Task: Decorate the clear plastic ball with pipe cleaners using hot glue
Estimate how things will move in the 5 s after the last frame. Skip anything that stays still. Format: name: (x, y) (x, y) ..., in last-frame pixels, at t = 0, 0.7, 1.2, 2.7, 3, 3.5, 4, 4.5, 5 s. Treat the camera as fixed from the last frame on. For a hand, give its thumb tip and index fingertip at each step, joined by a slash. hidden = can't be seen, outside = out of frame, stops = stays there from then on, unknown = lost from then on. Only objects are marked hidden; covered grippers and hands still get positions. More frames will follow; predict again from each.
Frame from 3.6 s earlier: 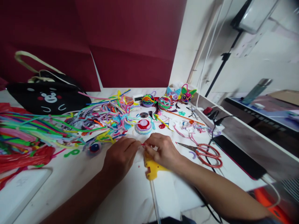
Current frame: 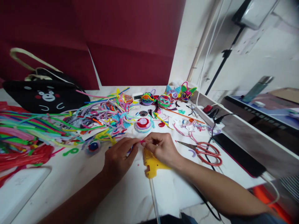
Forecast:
pink pipe cleaner coil: (143, 142) (142, 142) (142, 143) (140, 141) (141, 143) (141, 142) (136, 136) (134, 136) (131, 135)
yellow hot glue gun: (152, 163) (152, 163) (152, 163) (152, 163) (152, 163) (152, 163) (152, 163) (153, 162) (159, 160)
left hand: (138, 144)/(140, 142) (138, 144)/(139, 142) (138, 145)/(134, 140) (140, 143)/(139, 143) (141, 143)/(140, 144) (141, 142)/(139, 140) (137, 138)/(135, 136) (136, 136)/(133, 134) (134, 135)/(130, 134)
right hand: (144, 144)/(143, 147) (145, 144)/(142, 145) (143, 144)/(142, 147) (139, 146)/(141, 143) (143, 144)/(143, 143) (144, 144)/(144, 144) (164, 160)/(160, 157) (166, 169)/(157, 160) (160, 173)/(157, 160)

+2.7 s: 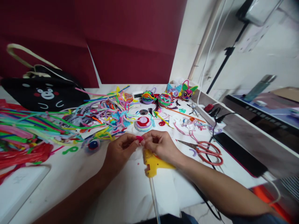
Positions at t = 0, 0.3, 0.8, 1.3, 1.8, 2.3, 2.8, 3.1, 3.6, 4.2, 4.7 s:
pink pipe cleaner coil: (140, 139) (141, 142) (141, 141) (136, 135) (134, 134) stops
yellow hot glue gun: (152, 162) (152, 162) (152, 162) (152, 162) (153, 161) (159, 159) stops
left hand: (140, 142)/(139, 142) (141, 142)/(140, 143) (141, 141)/(139, 139) (137, 136)/(135, 134) (136, 135)/(133, 133) (134, 134)/(130, 133) (136, 135)/(132, 134) stops
right hand: (139, 145)/(141, 142) (143, 143)/(143, 142) (144, 143)/(145, 143) (164, 159)/(160, 156) (166, 168)/(157, 159) (160, 173)/(158, 159) stops

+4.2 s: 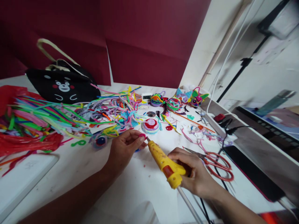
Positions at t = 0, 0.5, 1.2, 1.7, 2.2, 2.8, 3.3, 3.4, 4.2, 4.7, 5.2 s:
pink pipe cleaner coil: (143, 136) (143, 136) (143, 136) (142, 136) (142, 136) (136, 130) (143, 136) (145, 138) (150, 144) (152, 147) (153, 150)
yellow hot glue gun: (166, 166) (168, 165) (168, 164) (168, 167) (179, 169) (160, 161) (160, 167) stops
left hand: (147, 138)/(142, 136) (146, 138)/(142, 136) (146, 137)/(142, 137) (146, 138)/(142, 137) (147, 137)/(143, 137) (138, 130)/(135, 131) (146, 138)/(142, 138) (148, 140)/(145, 140) (152, 144)/(149, 146) (150, 147)/(151, 148) (150, 150)/(152, 152)
right hand: (168, 181)/(165, 166) (168, 179)/(166, 165) (170, 181)/(166, 165) (169, 183)/(165, 166) (177, 185)/(172, 166) (167, 170)/(163, 158) (159, 157)/(158, 155) (155, 151)/(154, 151) (152, 146)/(154, 148) (154, 151)/(155, 151) (156, 154)/(155, 154)

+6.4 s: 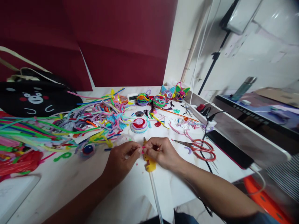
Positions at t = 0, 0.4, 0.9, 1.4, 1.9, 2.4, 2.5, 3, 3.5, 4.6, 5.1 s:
pink pipe cleaner coil: (144, 150) (142, 152) (139, 154) (137, 156) (139, 151) (141, 154) stops
left hand: (141, 149)/(141, 152) (141, 151)/(139, 160) (138, 155)/(137, 162) (134, 154)/(132, 163) (137, 155)/(136, 147) (142, 155)/(143, 150) (142, 156)/(143, 151) (144, 158)/(146, 150) (145, 159)/(144, 154) (144, 156)/(141, 151) (144, 158)/(141, 152)
right hand: (144, 151)/(145, 154) (146, 155)/(147, 159) (143, 156)/(145, 160) (140, 160)/(142, 159) (139, 154)/(143, 151) (143, 154)/(146, 155) (142, 155)/(146, 156) (143, 155)/(147, 157) (142, 155)/(146, 157) (143, 153)/(143, 153) (142, 156)/(145, 156)

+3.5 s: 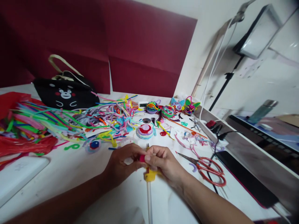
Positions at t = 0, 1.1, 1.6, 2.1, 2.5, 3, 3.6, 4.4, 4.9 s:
pink pipe cleaner coil: (142, 159) (142, 155) (142, 157) (144, 156) (143, 153) (145, 152) (145, 154) (154, 140) (152, 142)
left hand: (146, 164)/(146, 157) (145, 160)/(143, 154) (145, 162)/(143, 156) (145, 160)/(145, 157) (141, 150)/(141, 154) (143, 149)/(142, 152) (144, 150)/(143, 154) (132, 138)/(131, 135) (127, 158)/(131, 135)
right hand: (144, 157)/(148, 161) (145, 155)/(145, 157) (144, 158)/(146, 160) (143, 158)/(147, 161) (145, 154)/(145, 156) (143, 156)/(147, 158) (142, 159)/(146, 159) (155, 143)/(158, 145) (152, 145)/(157, 147)

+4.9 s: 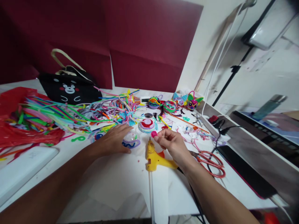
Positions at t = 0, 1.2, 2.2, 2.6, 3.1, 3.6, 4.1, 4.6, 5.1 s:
pink pipe cleaner coil: (154, 134) (153, 134) (158, 132) (158, 132) (153, 133) (147, 140) (147, 140) stops
clear plastic ball with purple and blue trim: (131, 139) (136, 135) (147, 136) (147, 133) (143, 132) (146, 134) stops
left hand: (129, 150)/(133, 129) (140, 145)/(139, 124) (140, 136)/(139, 120) (136, 132)/(142, 131) (134, 130)/(136, 129) (138, 132)/(138, 131) (138, 132)/(139, 132) (147, 141)/(138, 137) (147, 140)/(140, 137)
right hand: (154, 137)/(158, 140) (153, 137)/(156, 138) (159, 136)/(161, 137) (160, 135)/(163, 138) (154, 137)/(156, 138) (148, 143)/(150, 143) (148, 143)/(150, 144) (148, 145)/(150, 146) (147, 146)/(151, 143)

